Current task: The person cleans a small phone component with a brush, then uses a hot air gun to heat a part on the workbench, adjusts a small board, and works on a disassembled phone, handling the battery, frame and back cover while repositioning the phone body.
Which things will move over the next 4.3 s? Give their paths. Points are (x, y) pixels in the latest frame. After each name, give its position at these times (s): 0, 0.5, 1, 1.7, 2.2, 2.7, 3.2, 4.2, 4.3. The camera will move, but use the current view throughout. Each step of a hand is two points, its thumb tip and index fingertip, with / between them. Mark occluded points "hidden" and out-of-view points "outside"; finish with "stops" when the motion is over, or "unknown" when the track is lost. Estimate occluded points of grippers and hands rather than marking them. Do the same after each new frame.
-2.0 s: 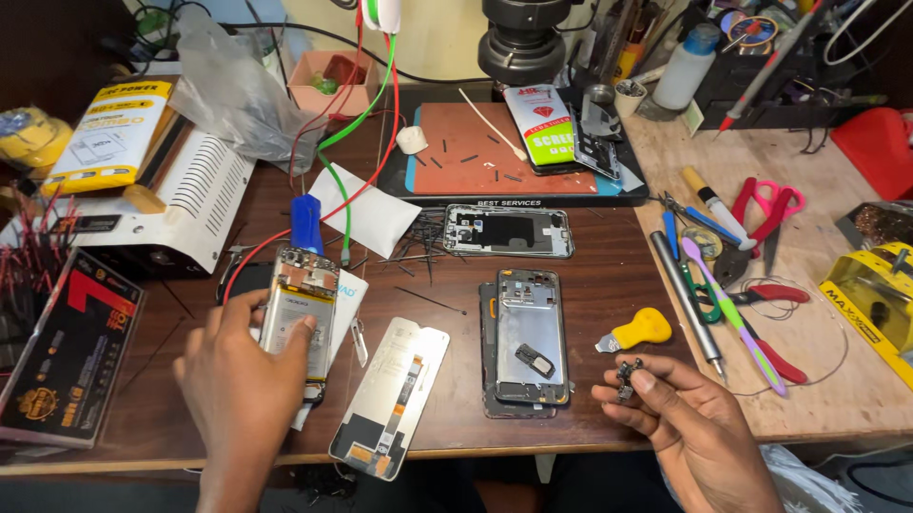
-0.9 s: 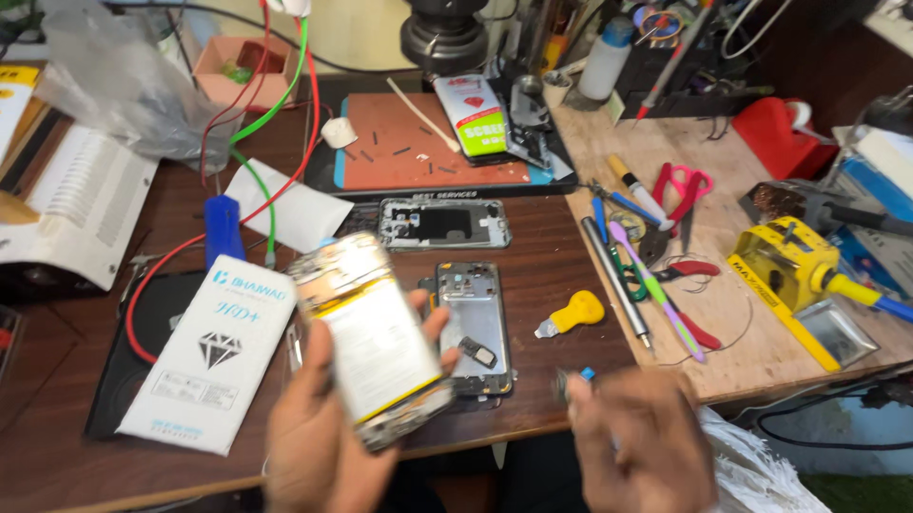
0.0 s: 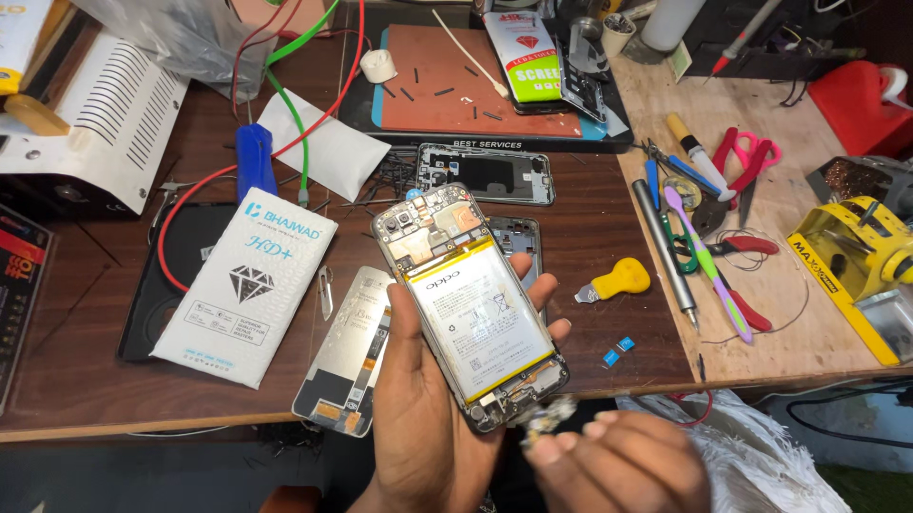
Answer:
opened Oppo phone with battery: (469, 308) (461, 307) (466, 309) (477, 321) (258, 270) (256, 274) (364, 306) stops
small charging circuit board: (548, 420) (536, 405) (534, 407) (542, 417) (610, 365) (582, 389) (576, 401) (539, 398) (536, 401)
white Bhaiwad screen packet: (244, 286) (244, 286) (244, 286) (244, 286) (244, 286) (298, 251) (415, 300) stops
silver-backed display panel: (347, 352) (347, 352) (347, 352) (347, 352) (347, 352) (347, 352) (340, 409) hidden hidden
left hand: (382, 294)/(479, 241) (380, 301)/(473, 248) (399, 302)/(485, 254) (412, 300)/(488, 256) (252, 252)/(241, 258) (252, 252)/(224, 239) (354, 284)/(312, 236) (506, 414)/(525, 387) (504, 414)/(522, 392)
right hand: (527, 426)/(536, 439) (536, 425)/(534, 419) (546, 424)/(537, 419) (541, 439)/(552, 441) (629, 370)/(641, 370) (598, 393)/(606, 386) (596, 397)/(612, 388) (551, 426)/(549, 419) (554, 429)/(550, 426)

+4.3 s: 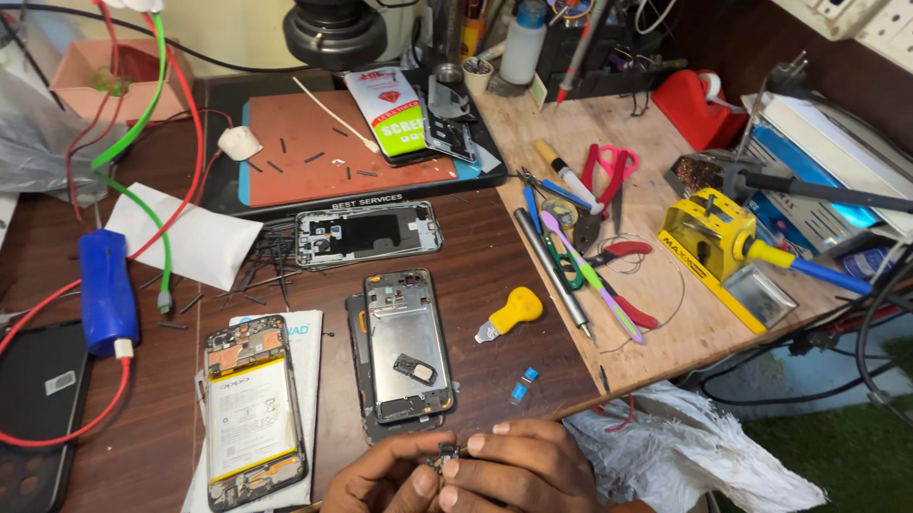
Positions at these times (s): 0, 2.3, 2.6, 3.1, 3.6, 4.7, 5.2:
small charging circuit board: (447, 457) hidden (430, 437) (455, 510) (444, 428) stops
metal tweezers: hidden hidden (584, 82) (604, 364) (638, 391) (528, 443) (539, 441)
right hand: (454, 492)/(444, 493) outside (569, 91)/(568, 87) (613, 365)/(631, 350) (565, 380)/(553, 361) (463, 421)/(460, 397) (475, 420)/(469, 398)

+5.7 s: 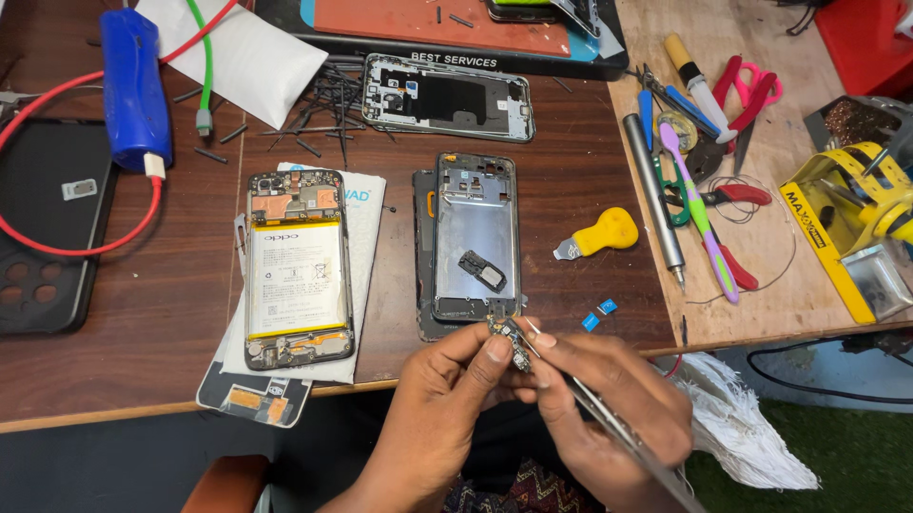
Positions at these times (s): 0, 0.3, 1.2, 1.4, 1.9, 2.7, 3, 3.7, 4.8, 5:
small charging circuit board: (512, 342) (510, 341) (518, 349) (515, 346) (514, 346) (530, 371) (549, 393) (562, 420) (566, 428) (567, 436)
metal tweezers: (613, 425) (596, 427) (678, 317) (677, 313) (711, 313) (639, 299) stops
left hand: (503, 340)/(539, 336) (500, 340)/(538, 336) (506, 343)/(538, 339) (505, 343)/(537, 338) (501, 347)/(528, 346) (525, 393)/(509, 334) (534, 421)/(525, 357) (547, 444)/(534, 398) (558, 458)/(539, 403) (560, 464)/(538, 402)
right hand: (542, 366)/(547, 330) (535, 370)/(543, 333) (614, 287)/(608, 263) (622, 287)/(602, 270) (665, 281)/(664, 253) (582, 396)/(603, 335) (573, 411)/(596, 379) (589, 428)/(606, 402) (600, 441)/(614, 409) (605, 438)/(613, 408)

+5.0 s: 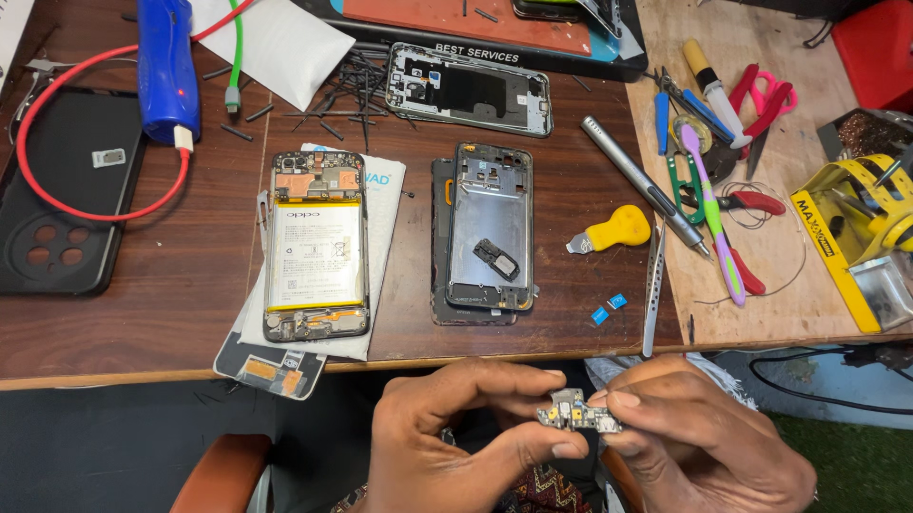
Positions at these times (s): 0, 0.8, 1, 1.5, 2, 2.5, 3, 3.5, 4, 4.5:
small charging circuit board: (578, 415) (581, 425) (580, 426) (579, 425) (579, 425) (578, 426) (584, 425) (553, 396) (352, 360) (283, 343)
left hand: (571, 440)/(550, 381) (565, 439)/(552, 390) (573, 454)/(551, 397) (571, 449)/(555, 404) (570, 447)/(555, 399) (571, 447)/(552, 402) (558, 426)/(556, 411) (530, 405)/(522, 395) (238, 303)/(239, 285) (256, 367)/(235, 350)
right hand: (615, 418)/(624, 389) (621, 436)/(627, 400) (620, 432)/(623, 401) (615, 433)/(621, 407) (617, 433)/(623, 407) (614, 431)/(621, 409) (594, 422)/(601, 405) (581, 396)/(584, 375) (385, 377)/(382, 349) (315, 360)/(318, 331)

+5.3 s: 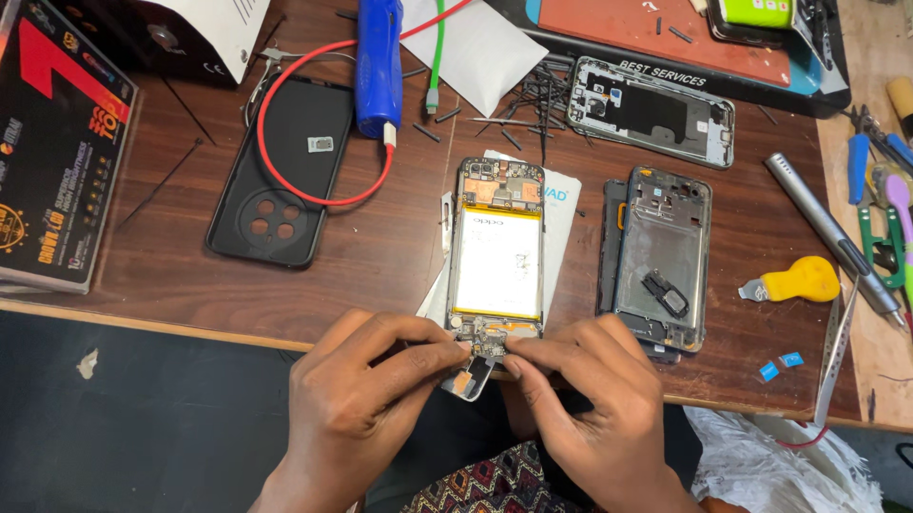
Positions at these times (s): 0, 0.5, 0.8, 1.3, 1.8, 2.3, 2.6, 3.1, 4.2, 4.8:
opened Oppo phone with battery: (498, 256) (498, 256) (498, 256) (498, 256) (498, 256) (498, 256) (498, 256) (494, 253) (551, 258) (569, 260)
left hand: (453, 366)/(459, 348) (446, 360)/(455, 342) (451, 351)/(450, 334) (445, 345)/(442, 330) (454, 357)/(454, 339) (437, 268)/(428, 242) (496, 266)/(449, 233) (503, 280)/(452, 231) (592, 321)/(539, 242) (610, 333)/(549, 243)
right hand: (513, 365)/(518, 342) (508, 357)/(513, 337) (508, 355)/(513, 338) (506, 354)/(513, 334) (505, 357)/(508, 332) (536, 335)/(566, 278) (500, 356)/(560, 272) (498, 364)/(554, 270) (609, 373)/(588, 305) (608, 371)/(601, 297)

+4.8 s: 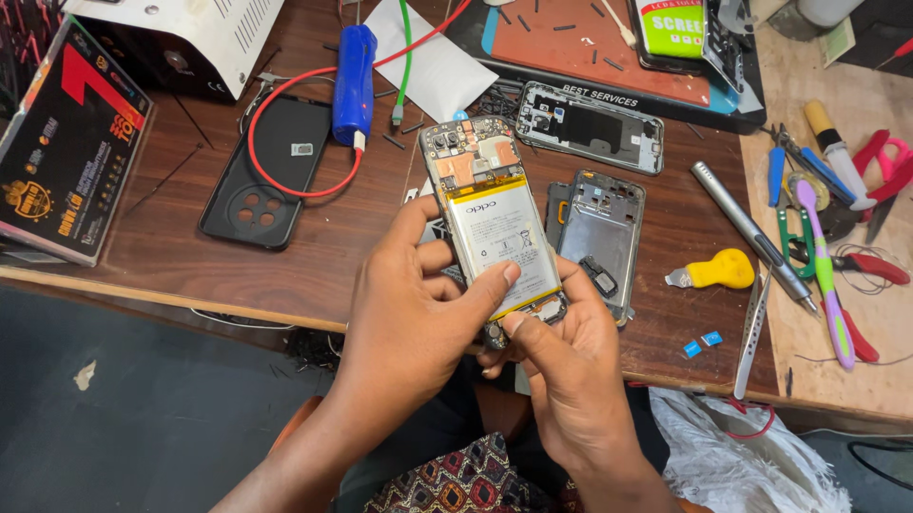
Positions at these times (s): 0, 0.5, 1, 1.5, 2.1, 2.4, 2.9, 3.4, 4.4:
opened Oppo phone with battery: (494, 231) (490, 230) (497, 235) (522, 250) (510, 233) (501, 237) (497, 244) (494, 246) (500, 252)
left hand: (506, 273)/(466, 209) (507, 273)/(472, 212) (478, 229)/(472, 182) (524, 190)/(503, 204) (506, 199)/(466, 177) (506, 200)/(454, 176) (504, 209)/(455, 181) (496, 212)/(457, 186) (498, 237)/(481, 211)
right hand: (512, 311)/(518, 261) (519, 315)/(527, 254) (550, 321)/(515, 262) (619, 310)/(523, 292) (649, 302)/(549, 319) (528, 363)/(611, 254) (511, 362)/(607, 258) (579, 330)/(558, 290) (564, 336)/(565, 305)

